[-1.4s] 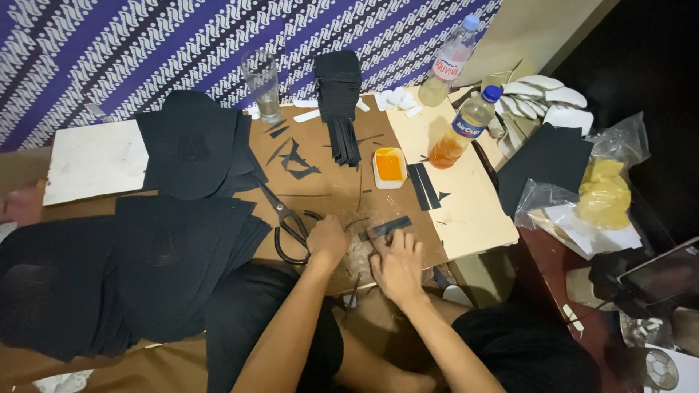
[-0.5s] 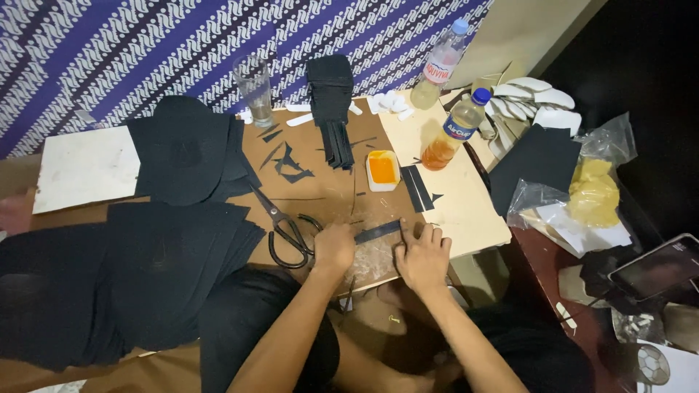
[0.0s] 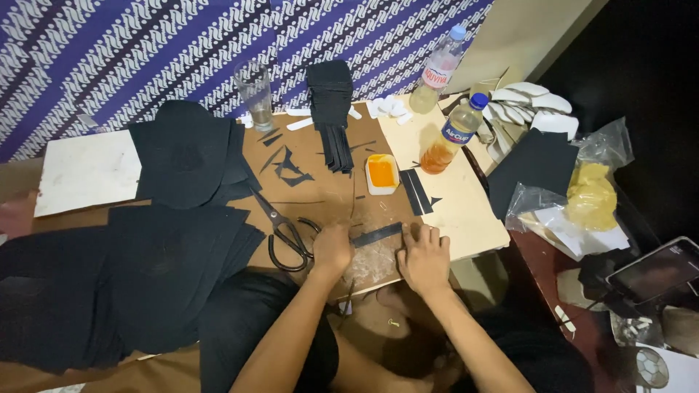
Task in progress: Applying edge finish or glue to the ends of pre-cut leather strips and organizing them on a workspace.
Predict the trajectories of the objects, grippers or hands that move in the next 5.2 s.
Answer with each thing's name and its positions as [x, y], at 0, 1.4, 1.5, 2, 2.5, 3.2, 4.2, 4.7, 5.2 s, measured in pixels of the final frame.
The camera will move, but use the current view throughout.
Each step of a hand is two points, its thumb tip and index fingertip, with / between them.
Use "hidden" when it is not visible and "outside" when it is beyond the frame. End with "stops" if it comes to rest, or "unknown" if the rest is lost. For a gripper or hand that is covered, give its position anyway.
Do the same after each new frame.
black leather strip: [377, 235] [381, 231] [386, 234] [395, 237] [402, 237] [435, 206] [433, 193] stops
left hand: [351, 243]/[349, 237] [377, 236]/[373, 229] [382, 238]/[385, 252] [392, 247]/[384, 253] [399, 250]/[395, 251] [386, 243]/[382, 238] [374, 234]/[369, 227] [329, 190]/[320, 194] [281, 185]/[253, 177]
right hand: [403, 250]/[404, 229] [402, 264]/[412, 252] [400, 259]/[406, 250] [402, 253]/[420, 246] [407, 252]/[423, 245] [445, 210]/[463, 207] [454, 215]/[463, 209] [452, 219]/[454, 204] [381, 199]/[393, 181]

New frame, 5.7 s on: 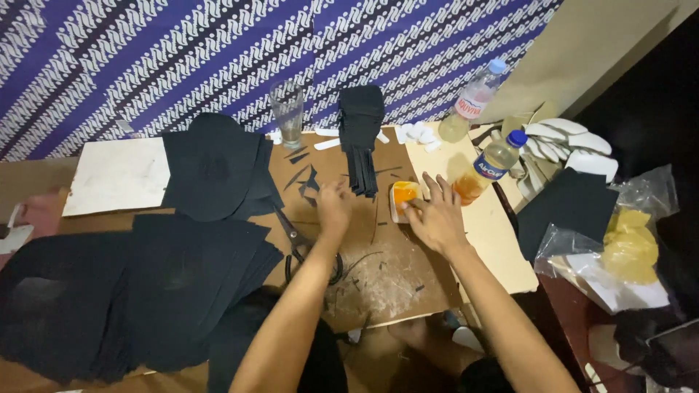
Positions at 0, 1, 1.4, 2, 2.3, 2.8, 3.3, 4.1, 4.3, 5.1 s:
black leather strip: hidden hidden hidden [393, 248] [395, 269] [402, 271] [398, 273] [399, 272] [397, 274] [393, 274]
left hand: [344, 189]/[340, 186] [357, 184]/[356, 175] [349, 181]/[351, 185] [362, 231]/[364, 232] [372, 263]/[366, 272] [372, 271]/[368, 284] [370, 269]/[370, 285] [355, 273]/[354, 278] [360, 271]/[359, 272] [365, 276]/[368, 279]
right hand: [403, 206]/[409, 206] [415, 221]/[423, 221] [415, 222]/[421, 214] [424, 241]/[446, 209] [420, 266]/[445, 233] [433, 287]/[431, 279] [424, 290]/[422, 284] [378, 310]/[373, 287] [386, 307]/[386, 290] [417, 298]/[418, 274]

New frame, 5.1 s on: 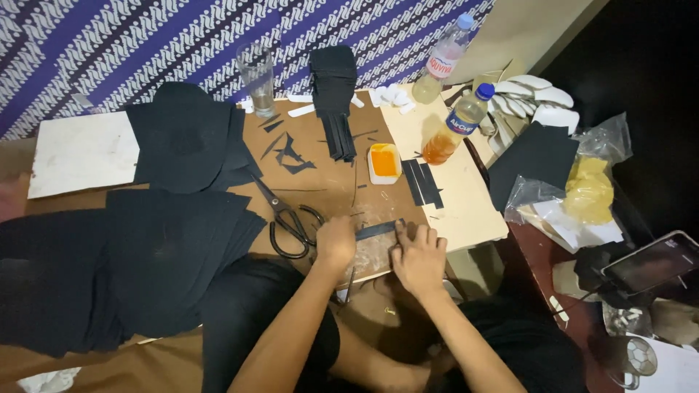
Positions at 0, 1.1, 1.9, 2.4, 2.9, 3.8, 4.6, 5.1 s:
black leather strip: [376, 230] [378, 230] [381, 229] [381, 229] [390, 224] [401, 237] [448, 193] [445, 189]
left hand: [349, 234]/[352, 237] [348, 239]/[348, 239] [353, 239]/[350, 232] [358, 233]/[356, 230] [383, 224]/[383, 215] [375, 214]/[379, 208] [345, 198]/[342, 195] [341, 195]/[335, 191]
right hand: [399, 250]/[399, 228] [405, 244]/[405, 226] [416, 256]/[429, 230] [428, 253]/[441, 232] [449, 223]/[447, 213] [434, 259]/[433, 239] [462, 211]/[472, 209] [461, 209]/[469, 201]

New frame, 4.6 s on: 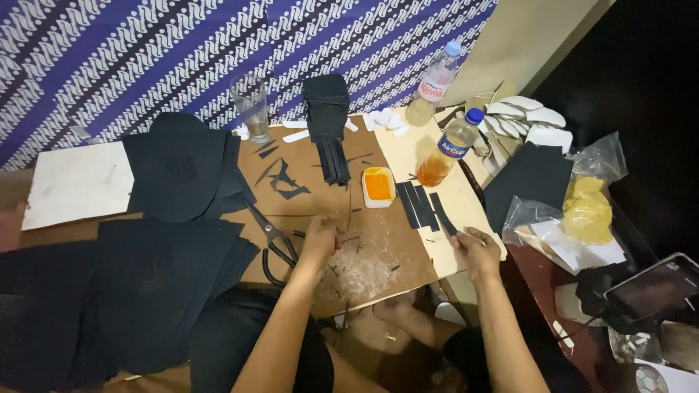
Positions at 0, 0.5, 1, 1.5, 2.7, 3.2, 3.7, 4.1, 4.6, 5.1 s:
black leather strip: hidden hidden hidden hidden [345, 240] [375, 256] [380, 245] [378, 245] [376, 246] [370, 253]
left hand: [338, 223]/[336, 220] [334, 221]/[328, 217] [284, 211]/[293, 214] [251, 207]/[253, 198] [343, 240]/[343, 236] [376, 245]/[376, 244] [379, 250]/[381, 243] [376, 249]/[385, 239] [375, 245]/[375, 247] [329, 216]/[332, 214]
right hand: [458, 234]/[468, 231] [456, 232]/[464, 223] [366, 203]/[367, 179] [325, 178]/[315, 174] [368, 195]/[378, 183] [384, 201]/[389, 203] [388, 207]/[394, 205] [426, 209]/[412, 210] [400, 254]/[388, 237] [383, 275]/[372, 261]

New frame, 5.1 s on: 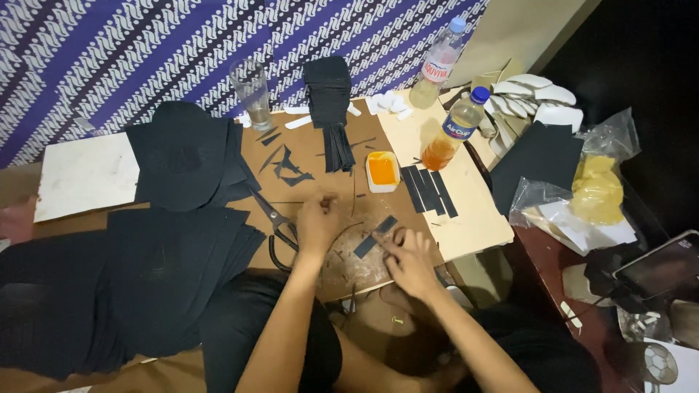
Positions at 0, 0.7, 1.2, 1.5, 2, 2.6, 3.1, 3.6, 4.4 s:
left hand: [333, 201]/[336, 199] [332, 200]/[335, 196] [334, 200]/[338, 198] [334, 201]/[337, 200] [333, 203]/[336, 199] [333, 202]/[334, 198] [336, 202]/[337, 199] [356, 220]/[354, 216] [352, 215]/[349, 210]
right hand: [388, 259]/[377, 245] [373, 281]/[372, 271] [372, 282]/[371, 271] [377, 271]/[377, 259] [398, 241]/[399, 226] [393, 244]/[397, 232] [365, 269]/[362, 275] [404, 223]/[408, 199] [393, 208]/[400, 191]

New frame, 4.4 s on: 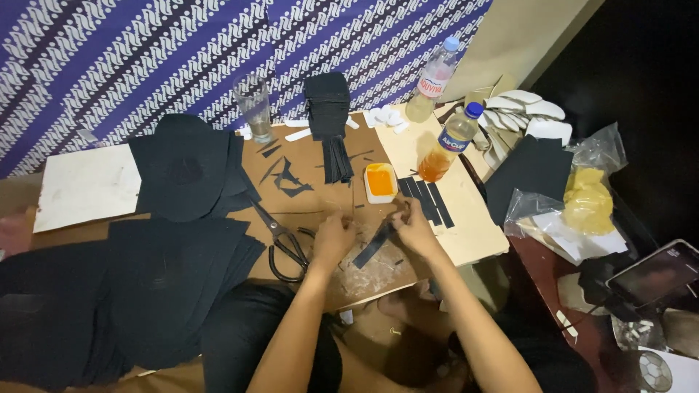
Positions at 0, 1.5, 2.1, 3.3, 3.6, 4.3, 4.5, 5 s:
black leather strip: [374, 245] [462, 205] [463, 211] [450, 197] stops
left hand: [352, 224]/[348, 220] [349, 219]/[343, 215] [351, 218]/[339, 215] [347, 220]/[339, 217] [337, 213]/[331, 219] [327, 181]/[327, 180] [310, 160]/[312, 170] [357, 228]/[355, 228]
right hand: [392, 218]/[398, 201] [484, 221]/[495, 219] [476, 230]/[480, 232] [433, 212]/[435, 195] [374, 200]/[387, 185] [384, 188]/[392, 189] [388, 193]/[395, 195] [440, 194]/[435, 195]

